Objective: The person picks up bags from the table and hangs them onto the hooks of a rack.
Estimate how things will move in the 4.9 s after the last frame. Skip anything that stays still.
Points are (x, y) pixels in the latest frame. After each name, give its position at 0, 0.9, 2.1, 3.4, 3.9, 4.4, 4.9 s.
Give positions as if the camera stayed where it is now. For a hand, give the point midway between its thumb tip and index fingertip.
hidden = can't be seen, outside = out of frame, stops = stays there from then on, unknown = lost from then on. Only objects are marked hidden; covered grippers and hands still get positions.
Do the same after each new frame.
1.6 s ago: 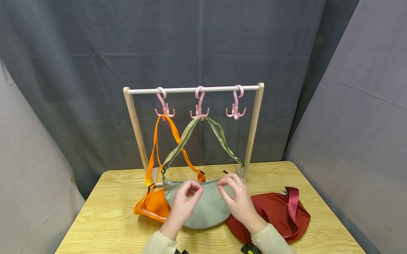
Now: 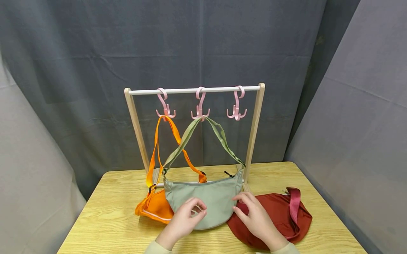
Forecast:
left hand: (213, 208) (215, 212) (218, 216) (218, 217) stops
right hand: (238, 202) (258, 202) (268, 214) (272, 218) (269, 213) (264, 209) (260, 209)

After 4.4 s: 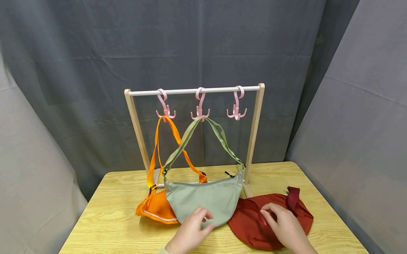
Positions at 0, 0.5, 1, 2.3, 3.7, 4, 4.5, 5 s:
left hand: (219, 220) (221, 218) (225, 216) (238, 222) (234, 216) stops
right hand: (265, 209) (260, 209) (252, 213) (236, 222) (247, 218) (248, 215) (250, 213) (251, 212)

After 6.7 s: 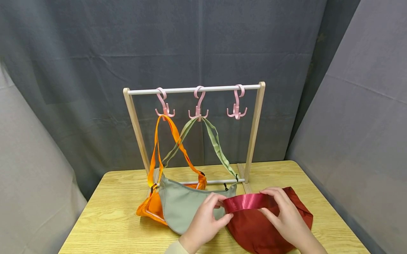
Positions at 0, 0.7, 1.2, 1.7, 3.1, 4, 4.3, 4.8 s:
dark red shoulder bag: (266, 224) (264, 224) (264, 225) (263, 227) (257, 229) (246, 234) (236, 233) (235, 229)
left hand: (235, 205) (235, 200) (235, 194) (234, 187) (222, 174) (218, 161) (218, 155) (217, 145)
right hand: (264, 199) (265, 194) (265, 188) (265, 181) (258, 167) (257, 153) (255, 148) (256, 137)

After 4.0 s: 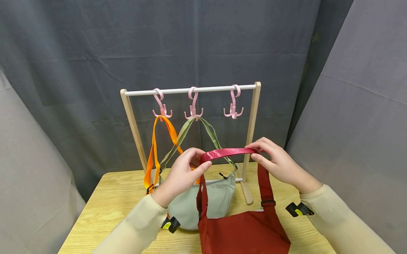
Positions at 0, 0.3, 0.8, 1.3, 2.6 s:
dark red shoulder bag: (243, 231) (233, 231) (232, 227) (231, 220) (230, 205)
left hand: (215, 160) (214, 154) (213, 145) (214, 136) (215, 121)
right hand: (253, 152) (252, 147) (252, 136) (253, 127) (249, 108)

